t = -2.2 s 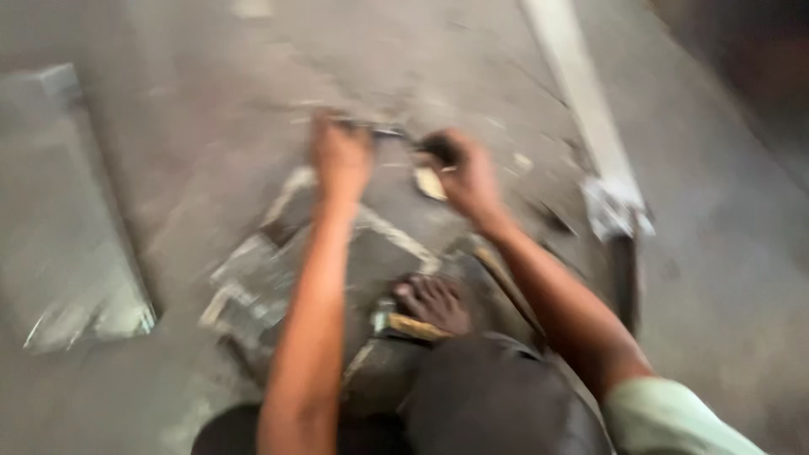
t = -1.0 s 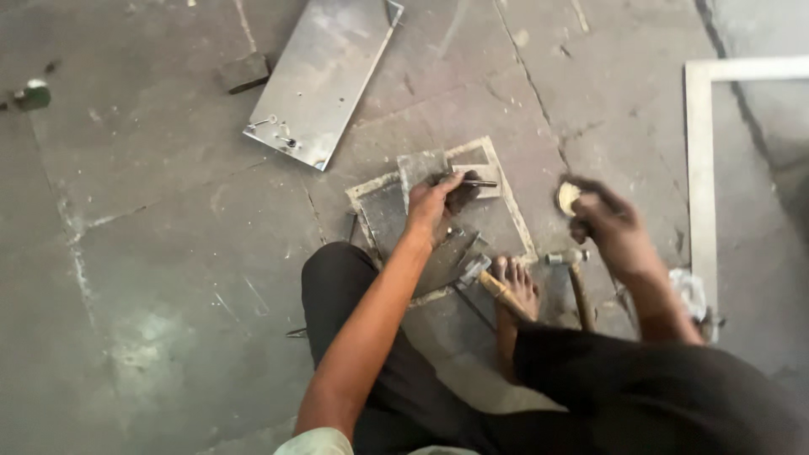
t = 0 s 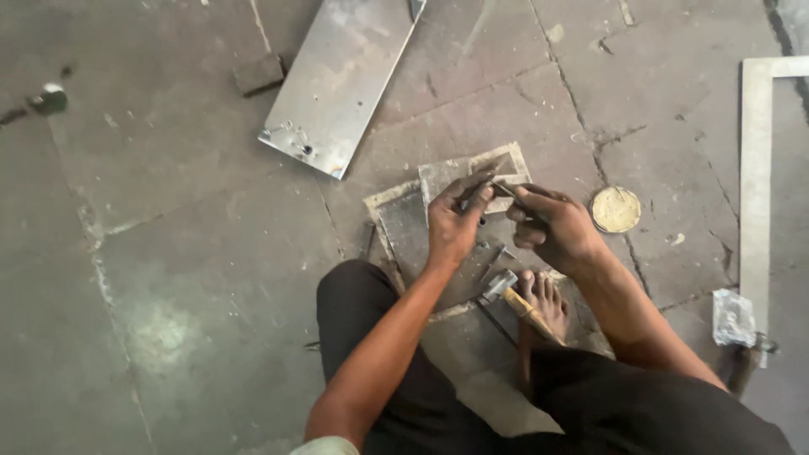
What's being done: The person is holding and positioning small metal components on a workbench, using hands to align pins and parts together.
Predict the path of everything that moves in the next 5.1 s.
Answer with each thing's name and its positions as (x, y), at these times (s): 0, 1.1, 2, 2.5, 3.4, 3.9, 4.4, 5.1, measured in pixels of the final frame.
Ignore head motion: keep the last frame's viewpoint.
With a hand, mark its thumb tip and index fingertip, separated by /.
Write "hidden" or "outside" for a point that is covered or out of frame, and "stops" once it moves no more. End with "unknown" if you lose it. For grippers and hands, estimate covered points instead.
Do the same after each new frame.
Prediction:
T-handle tap wrench: (516, 196) hidden (501, 242) hidden hidden (528, 216) (482, 226) (484, 226)
small metal pin part: (483, 185) (479, 231) hidden hidden hidden hidden (356, 274) (460, 203)
left hand: (486, 186)/(486, 171) (482, 195)/(491, 220) (475, 213)/(486, 206) (274, 350)/(248, 351) (278, 330)/(275, 333) (184, 313)/(196, 315) (358, 277)/(339, 235) (467, 188)/(454, 184)
right hand: (518, 201)/(509, 192) (505, 251)/(490, 211) (471, 262)/(473, 244) (514, 282)/(517, 263) (502, 272)/(495, 251) (556, 209)/(532, 196) (504, 221)/(482, 218) (473, 197)/(471, 195)

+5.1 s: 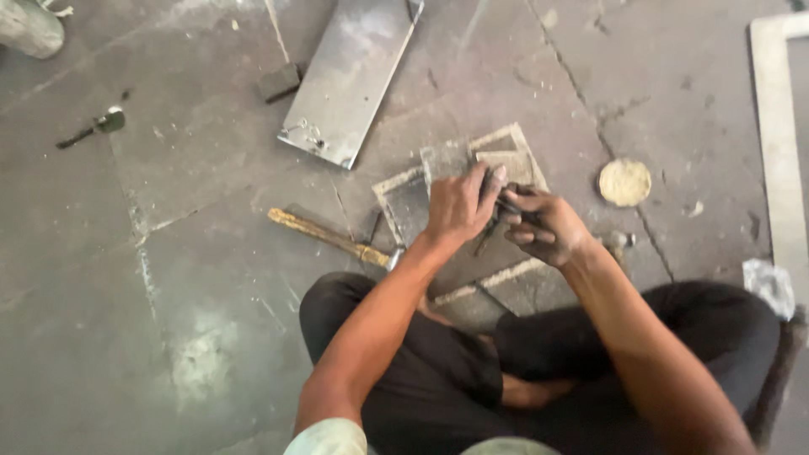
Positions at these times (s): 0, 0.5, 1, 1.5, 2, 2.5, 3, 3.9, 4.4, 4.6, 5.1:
T-handle tap wrench: (516, 206) (497, 183) (506, 187) (516, 191) (526, 196) (531, 217) (553, 194) (596, 149) (500, 233) (505, 207) (494, 197)
small metal pin part: (493, 190) (474, 185) (487, 202) (479, 195) hidden hidden hidden hidden hidden (463, 196) (454, 192)
left hand: (497, 173)/(487, 174) (477, 160)/(471, 177) (492, 160)/(490, 186) (487, 157)/(482, 191) (495, 155)/(485, 171) (526, 179)/(513, 180) (505, 165)/(501, 175) (566, 126)/(570, 51) (485, 190)/(472, 178) (465, 173)/(459, 194) (462, 126)/(450, 126)
right hand: (502, 179)/(501, 180) (494, 188)/(499, 176) (529, 223)/(511, 198) (527, 236)/(503, 192) (533, 198)/(541, 178) (533, 182)/(525, 183) (535, 192)/(526, 187) (607, 125)/(594, 139) (512, 215)/(503, 199) (506, 245)/(518, 194) (512, 177)/(516, 161)

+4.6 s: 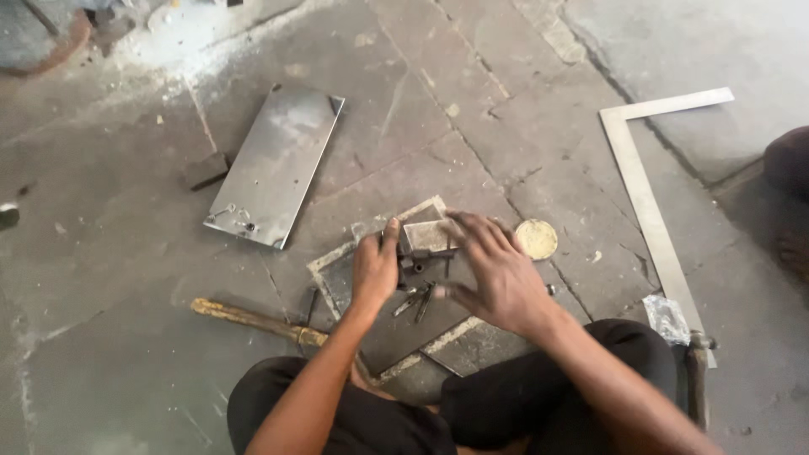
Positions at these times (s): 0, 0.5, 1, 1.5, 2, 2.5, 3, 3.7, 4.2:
T-handle tap wrench: (437, 254) (427, 247) (417, 241) (408, 235) (415, 239) (430, 239) (436, 247) (433, 238) (425, 251)
small metal pin part: (402, 253) (393, 249) (384, 246) (374, 242) (386, 242) (399, 242) (412, 241) (394, 242) (395, 247)
left hand: (401, 231)/(398, 251) (392, 191)/(382, 191) (382, 218)/(368, 221) (373, 215)/(376, 235) (392, 203)/(394, 232) (410, 208)/(403, 229) (403, 212)/(401, 234) (388, 214)/(394, 239) (387, 215)/(393, 250)
right hand: (443, 288)/(446, 242) (439, 227)/(440, 214) (434, 241)/(438, 221) (428, 254)/(425, 234) (441, 233)/(436, 220) (439, 222)/(431, 230) (453, 227)/(437, 229) (436, 252)/(433, 227) (444, 233)/(435, 225)

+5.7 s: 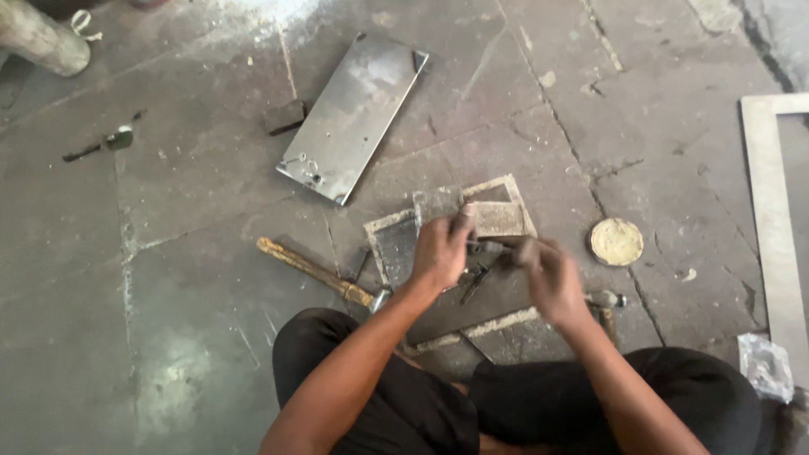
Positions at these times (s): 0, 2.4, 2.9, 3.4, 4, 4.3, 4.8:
T-handle tap wrench: (501, 249) (494, 248) (493, 244) (480, 242) (491, 263) (496, 262) (497, 266)
small metal pin part: (470, 243) (467, 229) (457, 230) (459, 233) (469, 238) (472, 238) (478, 238)
left hand: (473, 216)/(470, 236) (468, 216)/(471, 206) (466, 197)/(461, 238) (466, 197)/(460, 239) (485, 220)/(466, 254) (501, 231)/(475, 250) (508, 239)/(482, 238)
right hand: (507, 271)/(504, 242) (507, 261)/(494, 237) (498, 261)/(488, 225) (503, 258)/(494, 232) (506, 270)/(488, 251) (485, 271)/(498, 248) (489, 277)/(491, 263)

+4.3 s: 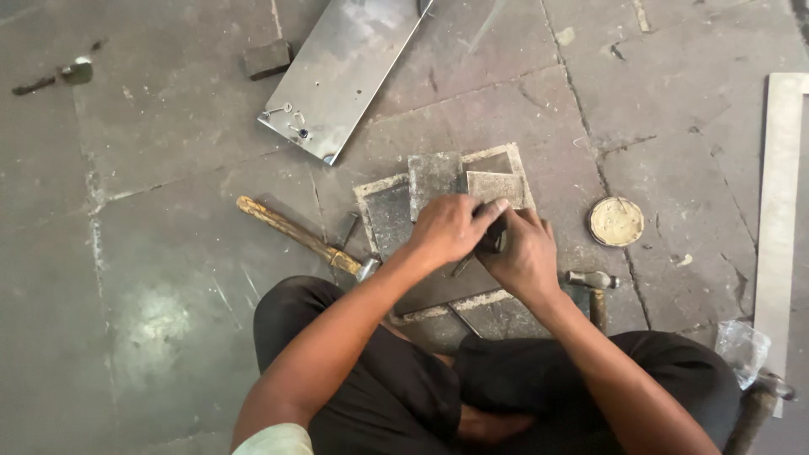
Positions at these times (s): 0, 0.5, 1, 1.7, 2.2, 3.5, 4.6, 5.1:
T-handle tap wrench: (494, 235) (496, 240) (516, 213) (497, 205) (476, 206) (497, 225) (491, 217) (506, 211)
small metal pin part: (472, 209) (478, 209) (476, 179) (462, 161) (461, 162) (486, 200) (480, 205) (484, 209)
left hand: (504, 203)/(472, 221) (511, 212)/(481, 209) (497, 186)/(472, 183) (482, 158)/(470, 170) (478, 163)/(470, 174) (509, 223)/(483, 199) (512, 215)/(501, 197) (517, 217)/(504, 200)
right hand: (482, 244)/(498, 220) (486, 251)/(488, 236) (541, 207)/(509, 217) (516, 209)/(499, 192) (514, 229)/(483, 200) (486, 238)/(489, 211) (488, 231)/(492, 208) (498, 226)/(494, 210)

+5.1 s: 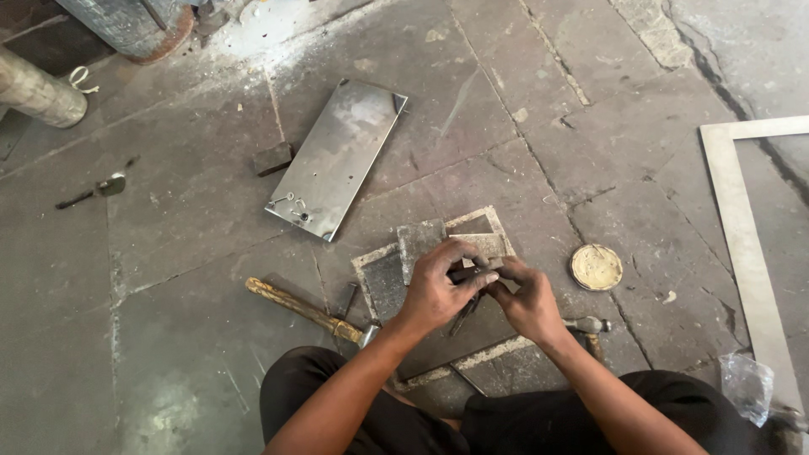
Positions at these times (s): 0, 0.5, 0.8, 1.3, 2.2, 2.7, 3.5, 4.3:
T-handle tap wrench: (490, 273) (493, 285) (492, 283) (498, 269) (496, 284) (521, 251) (466, 297) (445, 290)
small metal pin part: (463, 273) (466, 271) (462, 266) (461, 264) (445, 243) (411, 246) stops
small metal pin part: hidden hidden hidden hidden (452, 309) (465, 290) (439, 271) (419, 287)
left hand: (496, 279)/(483, 264) (498, 279)/(484, 261) (494, 269)/(481, 255) (493, 266)/(481, 253) (463, 242)/(447, 233) (461, 294)/(463, 285) (438, 235)/(458, 247) (419, 240)/(471, 260)
right hand: (484, 288)/(480, 273) (483, 299)/(488, 281) (483, 297)/(481, 275) (482, 296)/(491, 264) (486, 288)/(504, 272) (503, 262)/(509, 255) (467, 308)/(450, 280) (467, 312)/(449, 286)

